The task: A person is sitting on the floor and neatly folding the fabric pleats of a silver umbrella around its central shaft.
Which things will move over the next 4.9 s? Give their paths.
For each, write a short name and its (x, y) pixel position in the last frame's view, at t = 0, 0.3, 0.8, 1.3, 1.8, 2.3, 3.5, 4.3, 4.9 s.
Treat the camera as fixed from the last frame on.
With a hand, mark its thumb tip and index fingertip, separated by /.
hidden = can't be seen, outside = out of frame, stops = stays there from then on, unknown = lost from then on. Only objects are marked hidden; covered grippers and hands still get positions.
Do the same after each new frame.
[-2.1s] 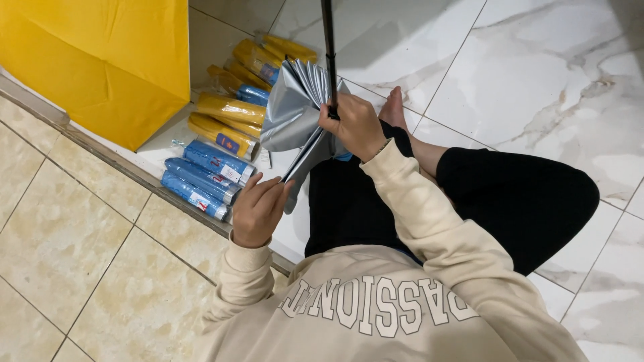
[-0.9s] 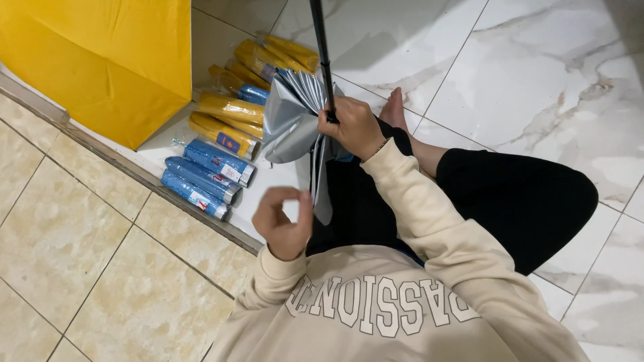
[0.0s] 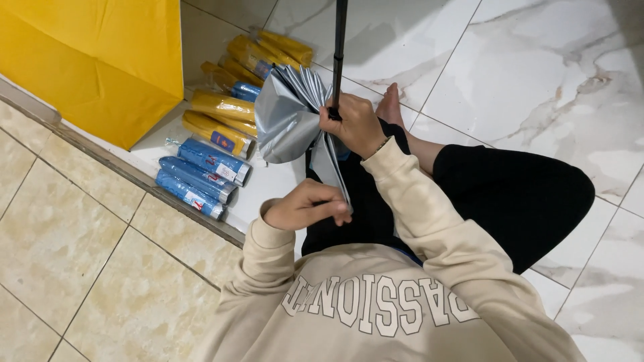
silver folding umbrella: (307, 113) (310, 109) (309, 105) (303, 100) (311, 98) (320, 97) (316, 99) (315, 89) (323, 89)
left hand: (345, 205)/(345, 220) (299, 134)/(307, 126) (329, 136)/(323, 132) (340, 128)/(335, 102) (344, 119)/(335, 117) (362, 118)/(350, 129) (351, 135)/(347, 120) (334, 114)/(334, 98) (333, 112)/(329, 96)
right hand: (317, 106)/(329, 110) (321, 109)/(331, 119) (315, 113)/(328, 118) (315, 161)/(330, 87) (375, 113)/(365, 103) (378, 81)/(368, 87) (327, 139)/(338, 118) (321, 143)/(340, 117) (376, 120)/(355, 130)

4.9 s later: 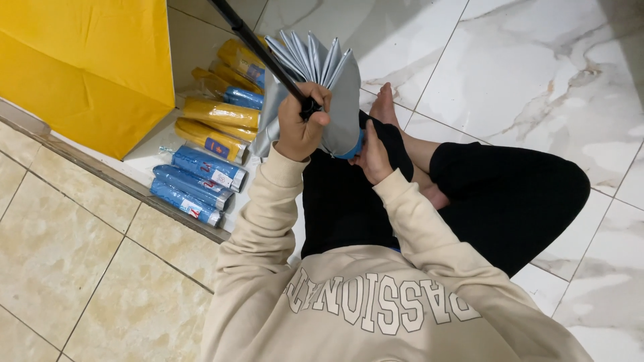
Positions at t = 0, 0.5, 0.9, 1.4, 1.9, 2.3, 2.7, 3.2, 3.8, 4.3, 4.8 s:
silver folding umbrella: (316, 93) (326, 94) (328, 93) (312, 98) (316, 98) (318, 100) (310, 104) (315, 106) (317, 105) (317, 109) (319, 126)
left hand: (327, 118)/(323, 101) (329, 126)/(330, 109) (342, 128)/(338, 111) (360, 130)/(344, 115) (361, 130)/(350, 120) (366, 128)/(353, 118) (333, 159)/(350, 115) (317, 151)/(356, 95) (323, 146)/(336, 111) (337, 139)/(333, 119) (294, 163)/(280, 171)
right hand: (370, 121)/(350, 132) (389, 105)/(363, 101) (396, 100)/(377, 88) (373, 138)/(385, 128) (330, 150)/(344, 123) (333, 146)/(350, 124) (328, 143)/(344, 115) (342, 120)/(351, 111) (356, 101)/(358, 120) (343, 103)/(348, 122) (344, 104)/(345, 123)

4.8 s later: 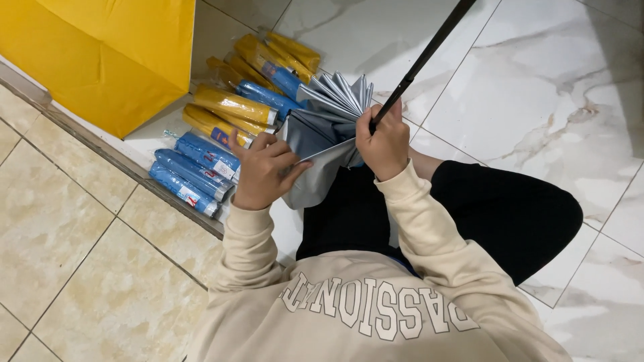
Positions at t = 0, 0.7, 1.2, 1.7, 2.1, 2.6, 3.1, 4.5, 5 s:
left hand: (310, 161)/(294, 167) (331, 174)/(314, 178) (258, 196)/(250, 204) (345, 142)/(329, 143) (293, 168)/(266, 170) (262, 145)/(251, 163) (301, 153)/(295, 126) (359, 157)/(364, 128) (313, 187)/(305, 194)
right hand: (368, 109)/(366, 127) (364, 109)/(364, 131) (383, 103)/(378, 123) (366, 109)/(365, 129) (365, 104)/(364, 128) (370, 111)/(369, 128) (366, 107)/(367, 125) (368, 111)/(374, 122) (372, 106)/(374, 121)

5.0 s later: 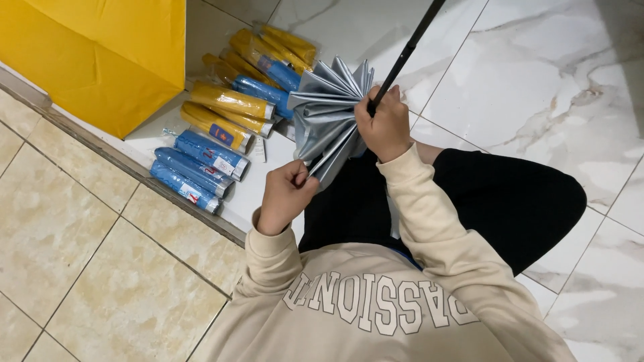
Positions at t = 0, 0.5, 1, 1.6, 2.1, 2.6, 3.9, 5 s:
left hand: (309, 180)/(301, 187) (323, 171)/(320, 167) (316, 177)/(313, 174) (329, 196)/(334, 196) (356, 210)/(355, 205) (347, 201)/(348, 169) (343, 139)/(344, 136) (350, 130)/(340, 112)
right hand: (365, 96)/(369, 111) (365, 97)/(367, 110) (365, 98)/(365, 114) (363, 98)/(365, 113) (358, 102)/(361, 114) (358, 100)/(360, 114) (350, 104)/(360, 116) (340, 111)/(364, 116)

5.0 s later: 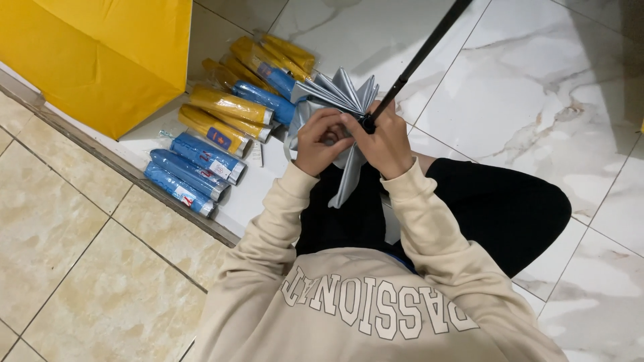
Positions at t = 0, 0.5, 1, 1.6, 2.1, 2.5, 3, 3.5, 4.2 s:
silver folding umbrella: (342, 113) (346, 117) (351, 107) (345, 113) (351, 116) (352, 105) (337, 100) (352, 98) (342, 94)
left hand: (354, 135)/(345, 117) (371, 131)/(374, 117) (379, 130)/(370, 129) (391, 149)/(376, 143) (402, 156)/(388, 144) (395, 142)/(382, 124) (383, 130)/(371, 113) (396, 132)/(381, 115) (390, 136)/(379, 111)
right hand: (345, 115)/(368, 121) (371, 157)/(362, 117) (383, 108)/(378, 105) (368, 102)/(366, 90) (376, 84)/(380, 70) (362, 146)/(378, 122) (338, 142)/(348, 117) (350, 160)/(386, 131) (330, 150)/(350, 115)

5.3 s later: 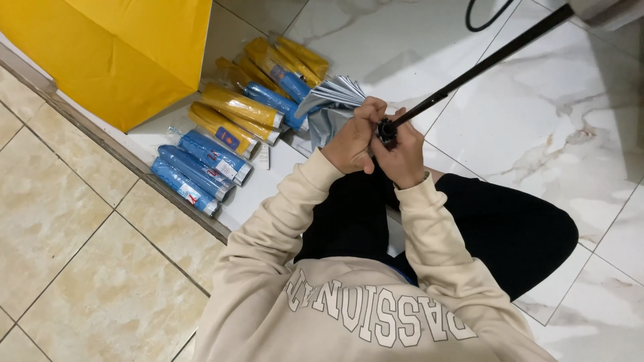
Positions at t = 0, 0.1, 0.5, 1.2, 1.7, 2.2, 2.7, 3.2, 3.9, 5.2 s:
silver folding umbrella: (347, 111) (345, 110) (345, 108) (354, 119) (357, 119) (353, 129) (352, 131) (354, 131) (348, 135) (348, 137)
left hand: (366, 178)/(379, 123) (367, 176)/(376, 128) (356, 171)/(360, 122) (352, 138)/(358, 132) (350, 125)/(348, 117) (322, 170)/(320, 173) (340, 192)/(331, 176) (348, 182)/(342, 183) (326, 183)/(319, 185) (332, 176)/(327, 173)
right hand: (370, 129)/(380, 121) (373, 125)/(382, 122) (367, 118)/(375, 116) (381, 114)/(381, 127) (375, 116)/(378, 125) (373, 114)/(375, 121) (371, 117)/(375, 125) (374, 115)/(375, 123) (363, 120)/(367, 127) (366, 121)/(368, 125)

